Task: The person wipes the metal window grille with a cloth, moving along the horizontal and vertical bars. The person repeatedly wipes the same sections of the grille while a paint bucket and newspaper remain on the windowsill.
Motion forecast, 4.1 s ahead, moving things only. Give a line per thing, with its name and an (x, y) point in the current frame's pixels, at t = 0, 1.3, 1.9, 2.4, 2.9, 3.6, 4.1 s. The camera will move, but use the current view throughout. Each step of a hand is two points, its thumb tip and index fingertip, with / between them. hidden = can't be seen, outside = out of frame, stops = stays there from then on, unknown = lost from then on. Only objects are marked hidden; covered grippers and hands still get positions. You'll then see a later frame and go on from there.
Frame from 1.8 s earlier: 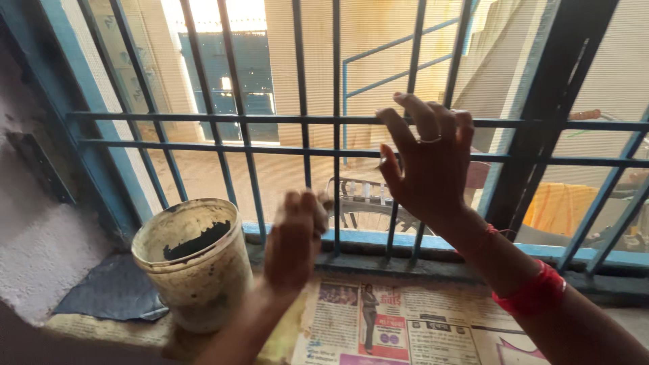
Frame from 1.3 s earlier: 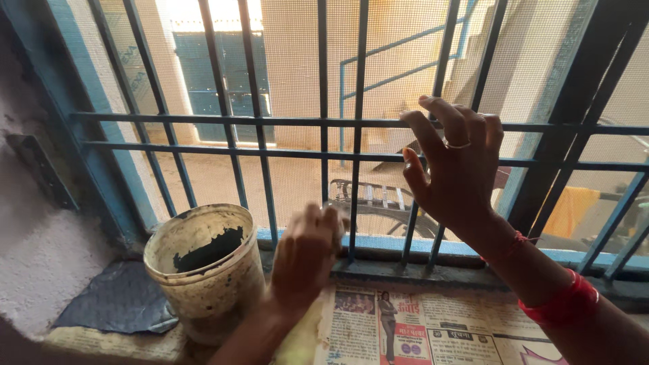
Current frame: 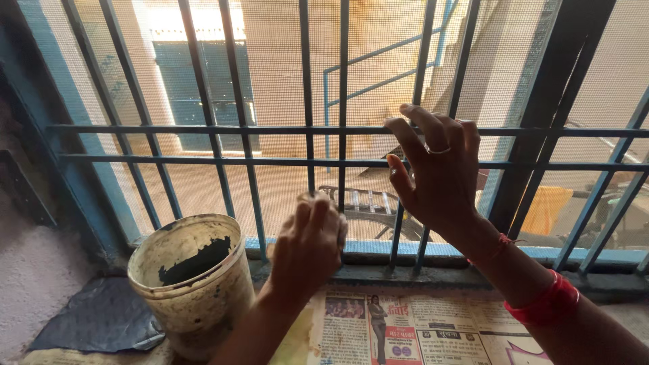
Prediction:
crumpled beige cloth: (335, 218) (336, 195) (337, 217) (340, 244) (337, 197) (334, 199) (336, 230)
left hand: (340, 217)/(327, 213) (333, 187)/(328, 198) (334, 208)/(331, 219) (347, 244)/(328, 242) (331, 187)/(328, 205) (334, 190)/(328, 200) (326, 214)/(322, 224)

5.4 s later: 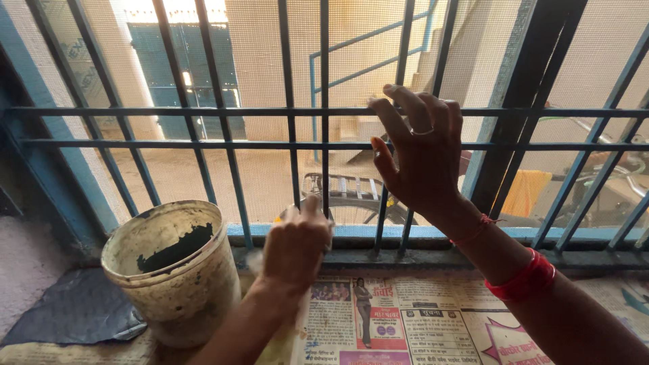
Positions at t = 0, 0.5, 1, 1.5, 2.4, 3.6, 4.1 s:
crumpled beige cloth: (322, 225) (325, 189) (318, 177) (323, 218) (315, 183) (337, 199) (363, 178)
left hand: (328, 223)/(307, 231) (320, 178)/(313, 184) (314, 171)/(309, 177) (325, 213)/(308, 208) (313, 184)/(309, 190) (336, 198)/(330, 160) (377, 214)/(344, 140)
right hand: (376, 138)/(376, 107) (376, 138)/(375, 105) (377, 139)/(377, 104) (373, 137)/(375, 105) (374, 139)/(375, 106) (345, 256)/(334, 192) (362, 192)/(360, 172)

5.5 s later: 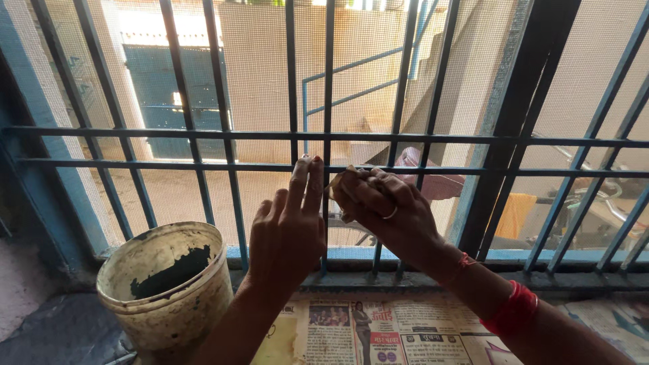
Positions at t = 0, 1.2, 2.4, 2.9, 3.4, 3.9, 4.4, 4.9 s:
crumpled beige cloth: (345, 191) (351, 195) (344, 236) (401, 173) (383, 194) (380, 191) (432, 176) (322, 179)
left hand: (315, 207)/(312, 160) (307, 208)/(318, 163) (308, 211)/(315, 162) (308, 209)/(318, 162) (331, 213)/(318, 162) (333, 214)/(318, 161) (334, 217)/(316, 164) (339, 222)/(283, 158)
right hand: (353, 214)/(338, 196) (353, 207)/(347, 197) (326, 251)/(333, 260) (387, 191)/(390, 185) (374, 211)/(375, 210) (390, 205)/(386, 197) (432, 196)/(429, 194) (317, 210)/(311, 195)

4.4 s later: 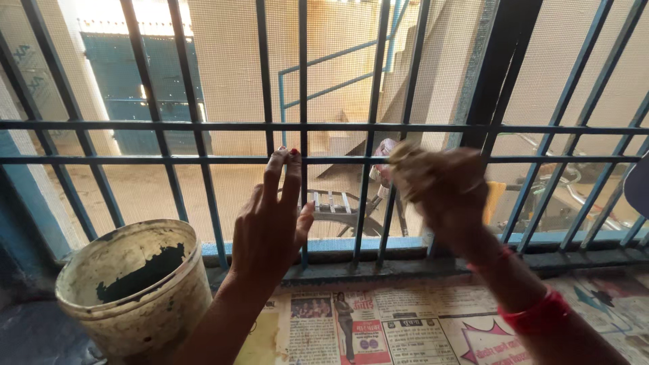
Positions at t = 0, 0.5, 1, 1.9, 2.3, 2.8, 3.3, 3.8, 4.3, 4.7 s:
crumpled beige cloth: (408, 164) (300, 169) (395, 168) (349, 152) (322, 152) (321, 149) (336, 145) (320, 150) (282, 152) (273, 158)
left hand: (313, 208)/(293, 154) (318, 213)/(259, 148) (317, 217)/(260, 154) (316, 216)/(257, 155) (315, 215)/(258, 153) (317, 216)/(258, 153) (316, 214)/(260, 151) (318, 217)/(263, 154) (313, 214)/(241, 150) (308, 212)/(242, 153)
right hand: (408, 184)/(406, 182) (295, 200)/(289, 186) (395, 179)/(392, 177) (348, 159)/(347, 148) (328, 155)/(326, 145) (331, 152)/(331, 138) (346, 145)/(341, 134) (310, 159)/(315, 148) (289, 169)/(285, 148) (284, 174)/(278, 150)

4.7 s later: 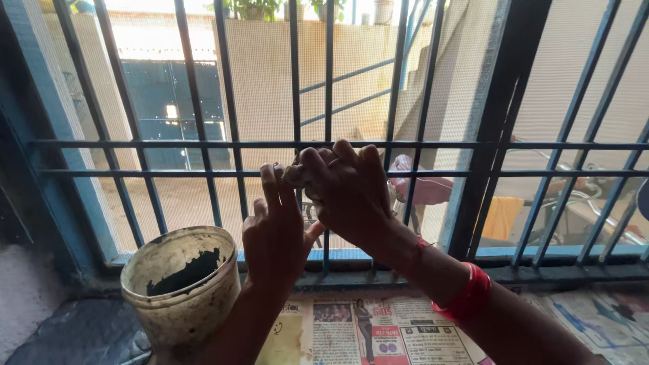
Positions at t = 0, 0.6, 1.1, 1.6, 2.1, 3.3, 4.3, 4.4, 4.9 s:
crumpled beige cloth: (302, 172) (380, 165) (394, 173) (395, 176) (402, 175) (459, 166) (517, 164) (522, 167) (510, 175)
left hand: (332, 222)/(274, 169) (339, 226)/(282, 163) (334, 231)/(344, 174) (327, 232)/(346, 172) (329, 232)/(345, 171) (334, 235)/(346, 173) (348, 234)/(372, 173) (357, 239)/(374, 171) (451, 231)/(452, 186)
right hand: (311, 187)/(307, 166) (378, 173)/(389, 166) (396, 188)/(400, 158) (401, 199)/(406, 166) (402, 194)/(412, 170) (464, 173)/(477, 160) (524, 172)/(535, 158) (521, 176)/(537, 155) (519, 182)/(518, 155)

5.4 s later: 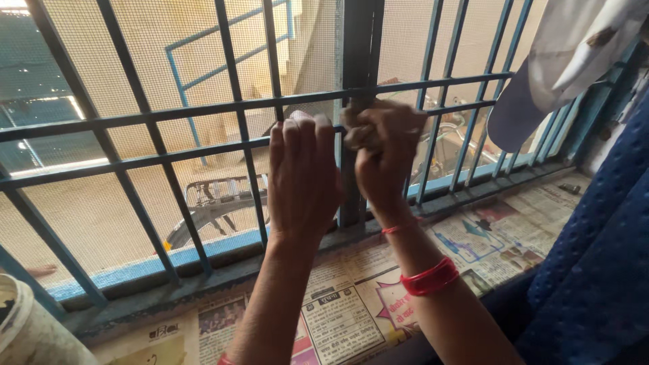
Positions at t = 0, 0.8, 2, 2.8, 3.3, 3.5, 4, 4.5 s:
crumpled beige cloth: (362, 125) (420, 112) (419, 113) (425, 114) (371, 124) (424, 115) (418, 119) (377, 126)
right hand: (366, 126)/(364, 121) (422, 109)/(414, 106) (424, 117)/(416, 110) (424, 124)/(426, 110) (387, 137)/(379, 120) (425, 130)/(428, 109) (415, 131)/(418, 111) (394, 142)/(387, 115)

